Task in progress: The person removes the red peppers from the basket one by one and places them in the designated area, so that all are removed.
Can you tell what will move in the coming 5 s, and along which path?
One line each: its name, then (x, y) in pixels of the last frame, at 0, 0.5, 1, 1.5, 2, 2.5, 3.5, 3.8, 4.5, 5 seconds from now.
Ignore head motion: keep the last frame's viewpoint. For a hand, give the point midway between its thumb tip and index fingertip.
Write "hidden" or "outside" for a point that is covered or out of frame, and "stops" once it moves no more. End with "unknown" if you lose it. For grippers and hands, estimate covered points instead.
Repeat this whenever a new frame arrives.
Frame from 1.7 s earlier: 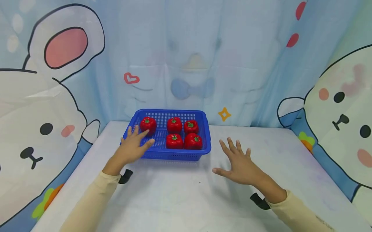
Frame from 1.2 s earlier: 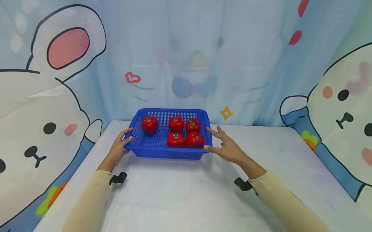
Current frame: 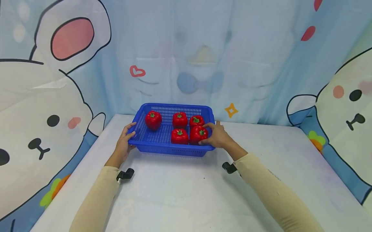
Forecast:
red bell pepper: (199, 135) (205, 121) (224, 113) (229, 123) (230, 125) (229, 124) (226, 123) stops
right hand: (212, 133) (218, 122) (235, 113) (241, 121) (242, 122) (243, 122) (230, 112) (204, 124) (191, 132) (191, 134)

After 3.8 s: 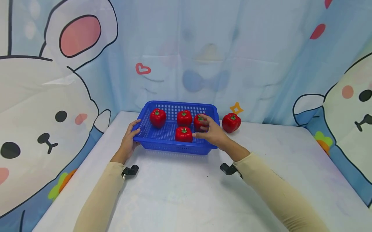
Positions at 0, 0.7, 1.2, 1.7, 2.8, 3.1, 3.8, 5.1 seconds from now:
red bell pepper: (184, 134) (184, 134) (183, 134) (189, 125) (253, 124) (251, 127) stops
right hand: (208, 122) (195, 130) (195, 132) (201, 122) (265, 120) (263, 124) (264, 124) (213, 119)

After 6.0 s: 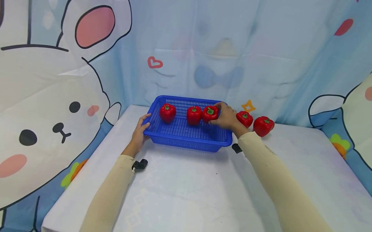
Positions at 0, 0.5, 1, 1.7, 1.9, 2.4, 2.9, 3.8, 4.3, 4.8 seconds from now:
red bell pepper: (210, 114) (218, 109) (238, 104) (293, 122) (291, 129) (284, 133) stops
right hand: (222, 114) (229, 107) (250, 102) (306, 119) (306, 125) (297, 130) (296, 128) (216, 108) (206, 108) (206, 111)

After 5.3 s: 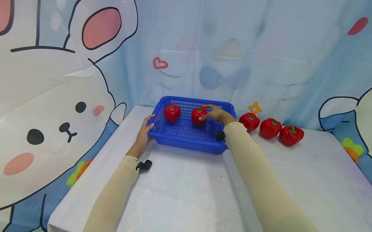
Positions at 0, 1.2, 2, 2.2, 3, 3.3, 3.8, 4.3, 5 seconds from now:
red bell pepper: (199, 117) (225, 110) (250, 137) stops
right hand: (212, 113) (237, 106) (262, 131) (261, 132) (261, 132) (253, 125) (212, 109) (192, 105) (187, 110)

